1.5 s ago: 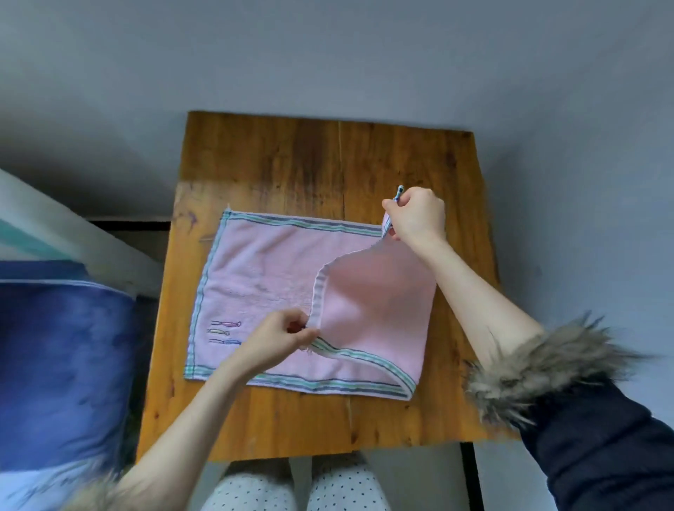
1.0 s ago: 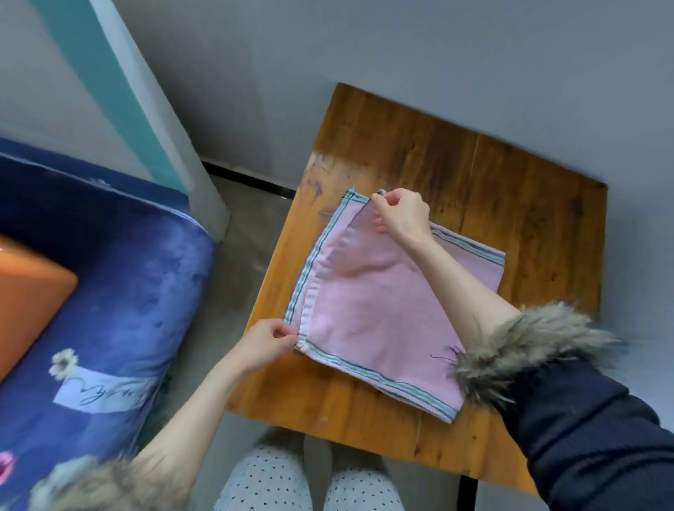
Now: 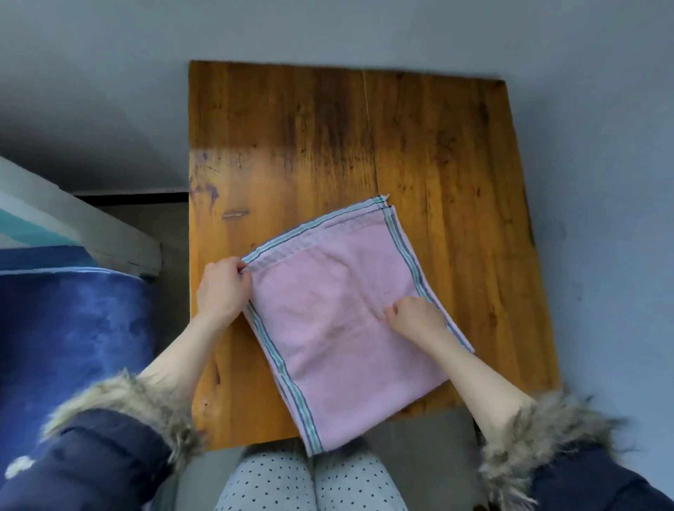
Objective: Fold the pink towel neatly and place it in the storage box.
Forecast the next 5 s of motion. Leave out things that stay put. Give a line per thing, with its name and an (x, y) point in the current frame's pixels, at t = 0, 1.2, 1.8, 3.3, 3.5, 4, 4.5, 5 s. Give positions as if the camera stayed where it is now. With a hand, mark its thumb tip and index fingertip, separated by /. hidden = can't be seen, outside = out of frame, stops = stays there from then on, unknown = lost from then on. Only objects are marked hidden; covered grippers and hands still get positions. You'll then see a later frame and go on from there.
pink towel with striped edges: (348, 321) (353, 313) (357, 318) (430, 59) outside (382, 172) (347, 85) (362, 176)
left hand: (242, 269)/(247, 273) (244, 244)/(243, 249) (265, 262)/(259, 276) outside unknown
right hand: (390, 302)/(400, 311) (401, 195)/(397, 201) (384, 215)/(389, 221) outside outside outside outside (548, 26)/(565, 10)

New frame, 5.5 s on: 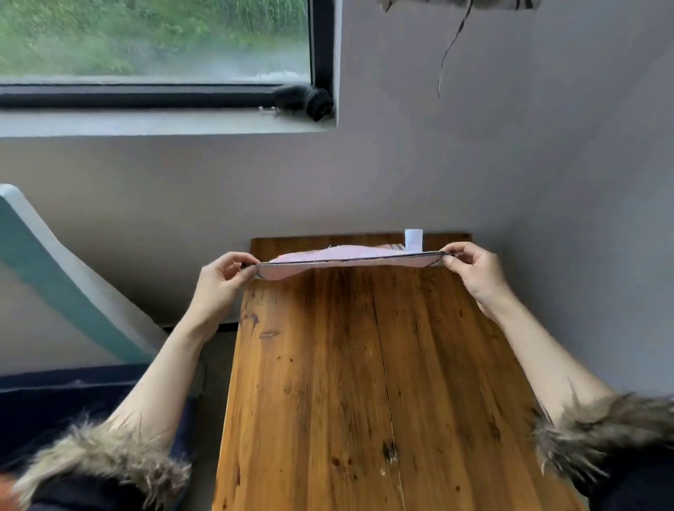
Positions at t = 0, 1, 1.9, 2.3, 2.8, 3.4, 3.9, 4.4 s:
pink towel with striped edges: (348, 258) (347, 373) (346, 368) (344, 365) (346, 368) (341, 367) (343, 368) (336, 357)
left hand: (257, 268)/(261, 265) (274, 362)/(275, 363) (281, 330)/(278, 329) (333, 367)/(332, 347) (313, 357)/(309, 336) (293, 361)/(293, 344) (275, 365)/(269, 374) (273, 352)/(268, 353)
right hand: (440, 258)/(438, 253) (419, 345)/(421, 346) (403, 323)/(404, 322) (353, 360)/(353, 341) (383, 347)/(388, 326) (346, 366)/(347, 341) (339, 365)/(342, 339) (334, 353)/(338, 329)

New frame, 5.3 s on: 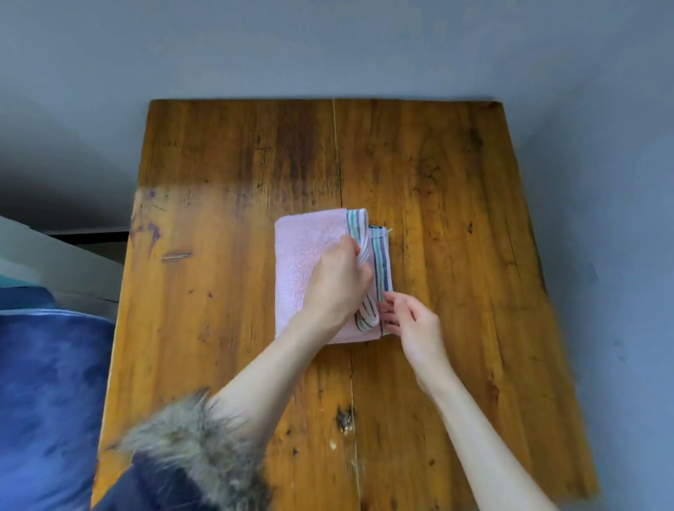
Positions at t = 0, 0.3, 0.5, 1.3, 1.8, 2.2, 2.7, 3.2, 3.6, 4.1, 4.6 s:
pink towel with striped edges: (326, 274) (339, 279) (340, 281) (342, 278) (340, 280) (339, 287) (264, 374) outside outside outside outside
left hand: (361, 258)/(357, 254) (383, 270)/(380, 268) (376, 276)/(379, 265) (338, 288)/(339, 257) (316, 289)/(312, 260) (307, 288)/(289, 277) (224, 411)/(206, 375) outside outside outside outside
right hand: (396, 297)/(380, 289) (411, 289)/(391, 286) (413, 250)/(397, 249) (358, 302)/(360, 267) (384, 276)/(399, 262) (370, 283)/(374, 285) (297, 352)/(301, 336) outside outside outside outside

